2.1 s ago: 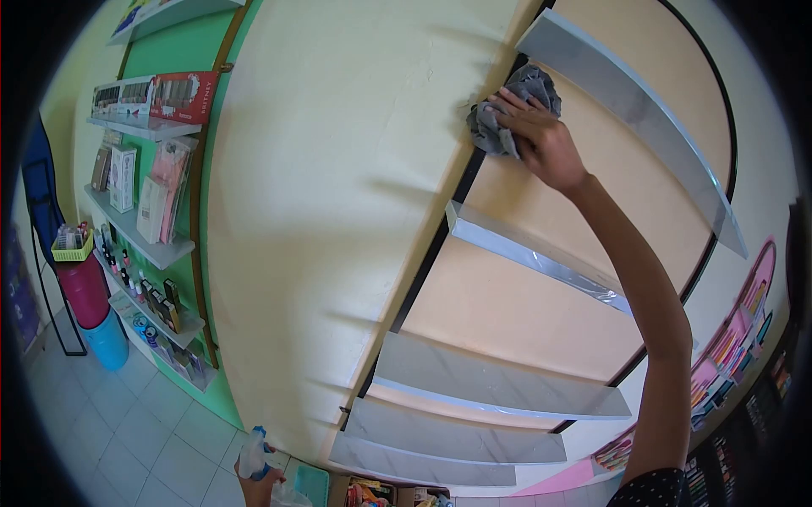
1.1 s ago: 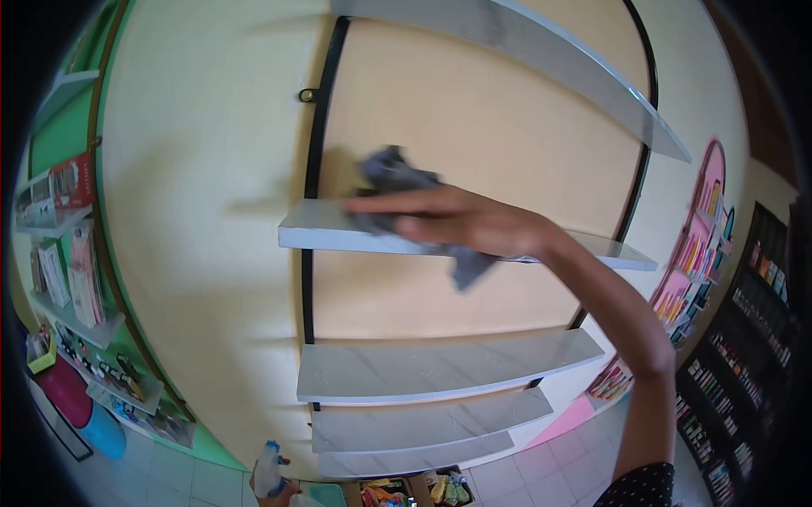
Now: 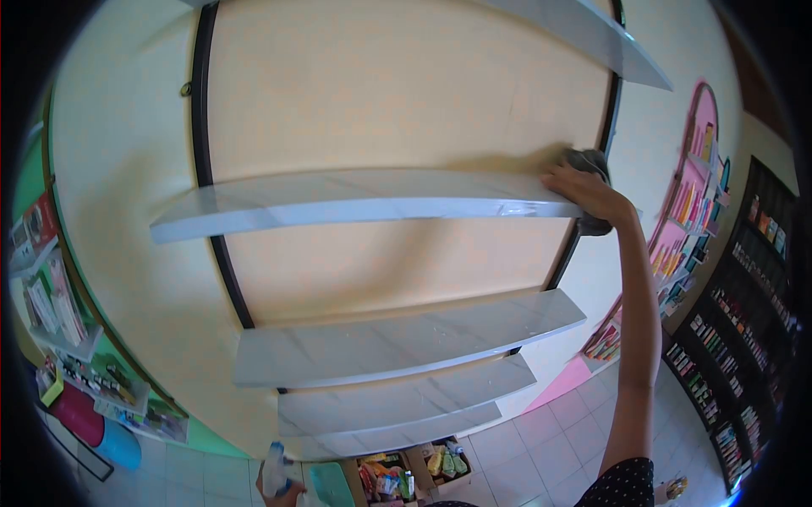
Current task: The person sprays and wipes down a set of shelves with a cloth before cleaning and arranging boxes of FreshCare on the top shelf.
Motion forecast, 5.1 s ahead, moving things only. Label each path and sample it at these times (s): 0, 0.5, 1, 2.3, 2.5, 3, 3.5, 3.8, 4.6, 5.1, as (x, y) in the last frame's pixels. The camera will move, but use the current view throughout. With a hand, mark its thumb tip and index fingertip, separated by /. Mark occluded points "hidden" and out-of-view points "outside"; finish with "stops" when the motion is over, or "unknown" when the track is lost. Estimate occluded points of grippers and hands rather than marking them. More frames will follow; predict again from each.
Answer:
gray cleaning cloth: (591, 184) (534, 173) (523, 175) (584, 20) (589, 0) (533, 282) (361, 332) (388, 352) (365, 358) (556, 290)
clear spray bottle with blue nozzle: (274, 472) (341, 463) (302, 470) (288, 483) (286, 485) (283, 478) (316, 470) (311, 484) outside (276, 506)
left hand: (302, 487)/(282, 458) (361, 477)/(347, 454) (327, 483)/(303, 460) unknown
right hand: (546, 185)/(543, 174) (519, 181)/(506, 173) (546, 164)/(513, 144) unknown

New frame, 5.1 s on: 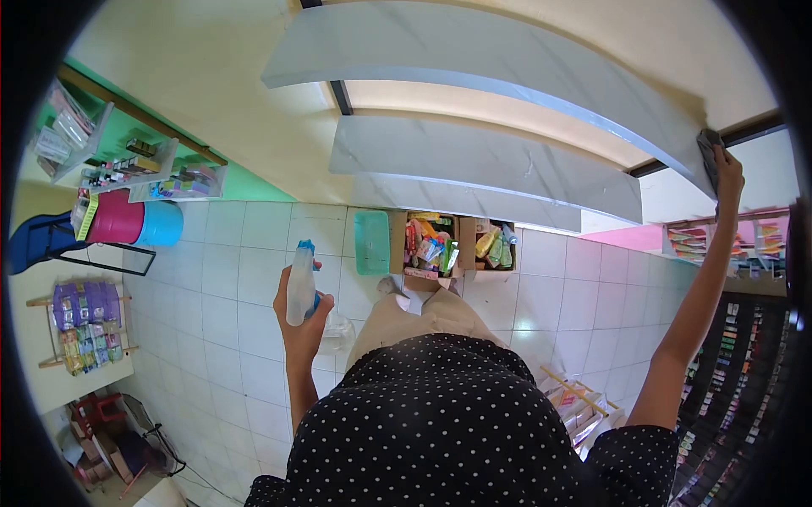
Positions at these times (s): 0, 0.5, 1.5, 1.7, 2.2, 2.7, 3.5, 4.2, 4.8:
gray cleaning cloth: (710, 155) (713, 154) (724, 176) (722, 182) (725, 198) (718, 175) (721, 194) (634, 114) (714, 173)
clear spray bottle with blue nozzle: (302, 284) (265, 293) (278, 278) (309, 264) (380, 249) (415, 235) (402, 240) (396, 245) (342, 252)
left hand: (326, 300)/(315, 270) (289, 306)/(278, 279) (302, 291)/(292, 264) (334, 280)/(322, 246) (404, 268)/(395, 234) (433, 257)/(430, 222) (424, 263)/(416, 226) (418, 264)/(413, 227) (368, 270)/(356, 236)
right hand: (713, 146)/(712, 152) (714, 139)/(725, 156) (717, 179)/(712, 183) (720, 162)/(715, 170) (722, 184)/(720, 166) (716, 161)/(712, 171) (731, 174)/(715, 169) (559, 53)/(591, 67) (700, 153)/(701, 143)

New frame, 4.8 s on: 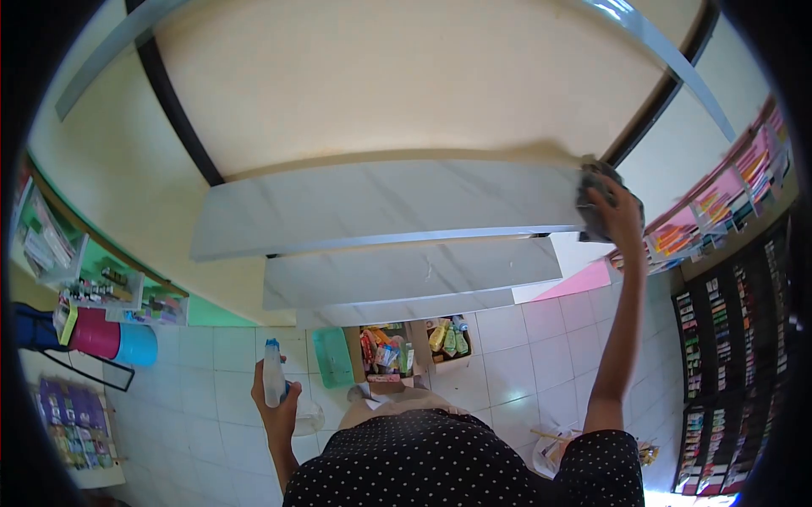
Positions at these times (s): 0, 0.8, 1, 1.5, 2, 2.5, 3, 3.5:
gray cleaning cloth: (603, 200) (250, 219) (220, 230) outside hidden outside (486, 434) (608, 459)
clear spray bottle with blue nozzle: (274, 375) (291, 387) (261, 395) (247, 370) (240, 387) (220, 413) (452, 390) (620, 445)
left hand: (297, 387)/(282, 362) (309, 400)/(288, 373) (281, 408)/(260, 384) (263, 390)/(240, 355) (260, 408)/(238, 370) (243, 427)/(222, 397) (454, 403)/(464, 367) (560, 428)/(574, 400)
right hand: (580, 191)/(582, 178) (203, 253)/(210, 217) (220, 277)/(189, 259) outside unknown

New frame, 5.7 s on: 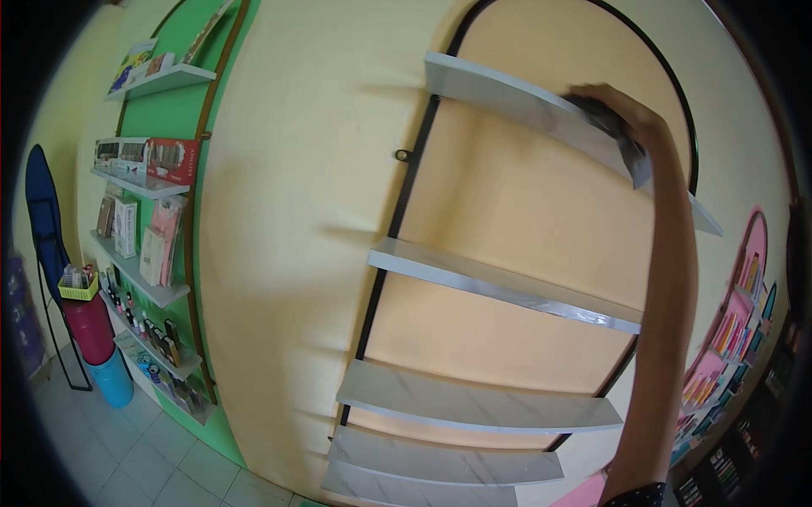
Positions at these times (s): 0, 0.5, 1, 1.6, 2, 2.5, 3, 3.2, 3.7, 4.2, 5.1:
gray cleaning cloth: hidden hidden (534, 406) outside outside outside outside outside outside outside hidden

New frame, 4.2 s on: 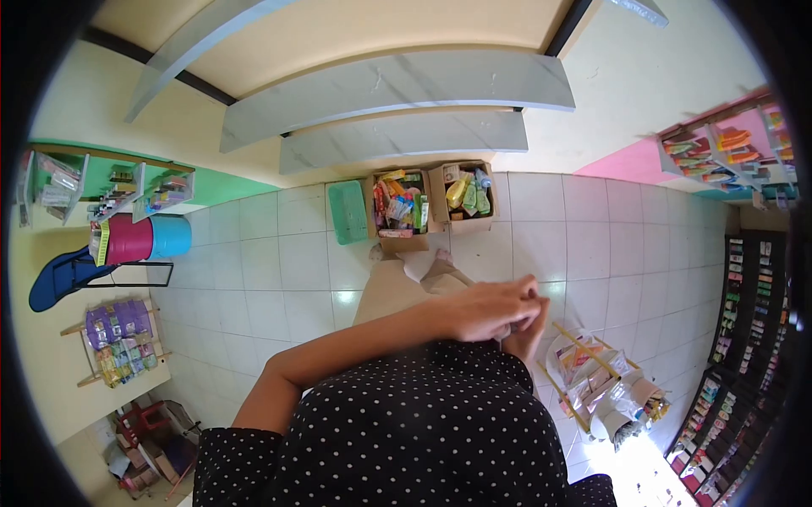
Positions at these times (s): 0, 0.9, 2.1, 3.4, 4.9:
gray cleaning cloth: (505, 332) (441, 334) (451, 282) stops
long pink box: hidden (400, 230) (400, 230) (414, 225) (413, 217)
left hand: (507, 329)/(518, 324) (374, 272)/(375, 263) (386, 265)/(385, 259) (416, 224)/(414, 227) (421, 205)/(420, 193)
right hand: (500, 306)/(521, 304) (373, 412)/(369, 400) (421, 412)/(398, 392) (405, 247)/(417, 237) (415, 218)/(426, 212)

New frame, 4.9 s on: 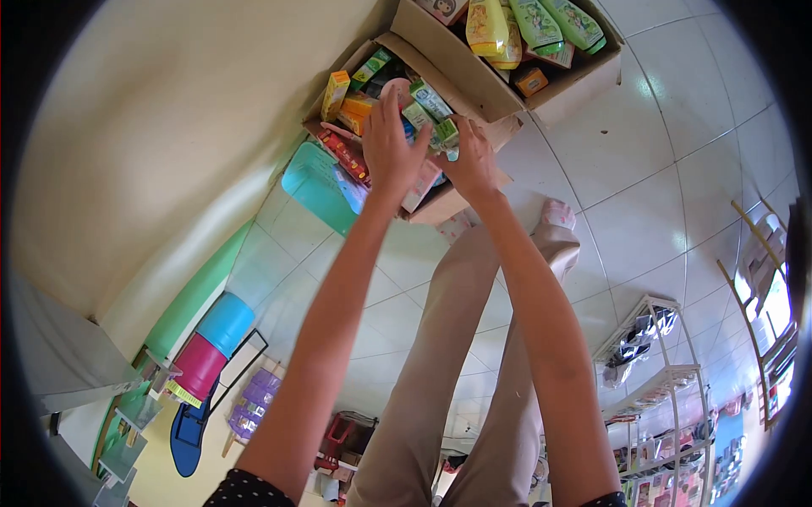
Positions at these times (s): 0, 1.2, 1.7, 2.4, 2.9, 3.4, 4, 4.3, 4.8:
pair of green FreshCare boxes: (422, 120) (419, 98) (456, 415) hidden hidden hidden hidden hidden hidden
green FreshCare box: (438, 109) (451, 117) outside hidden hidden hidden hidden hidden hidden
left hand: (429, 117)/(402, 92) (439, 122)/(431, 103) (433, 457)/(493, 341) unknown
right hand: (440, 149)/(453, 118) (423, 137)/(446, 100) (660, 452)/(641, 425) unknown

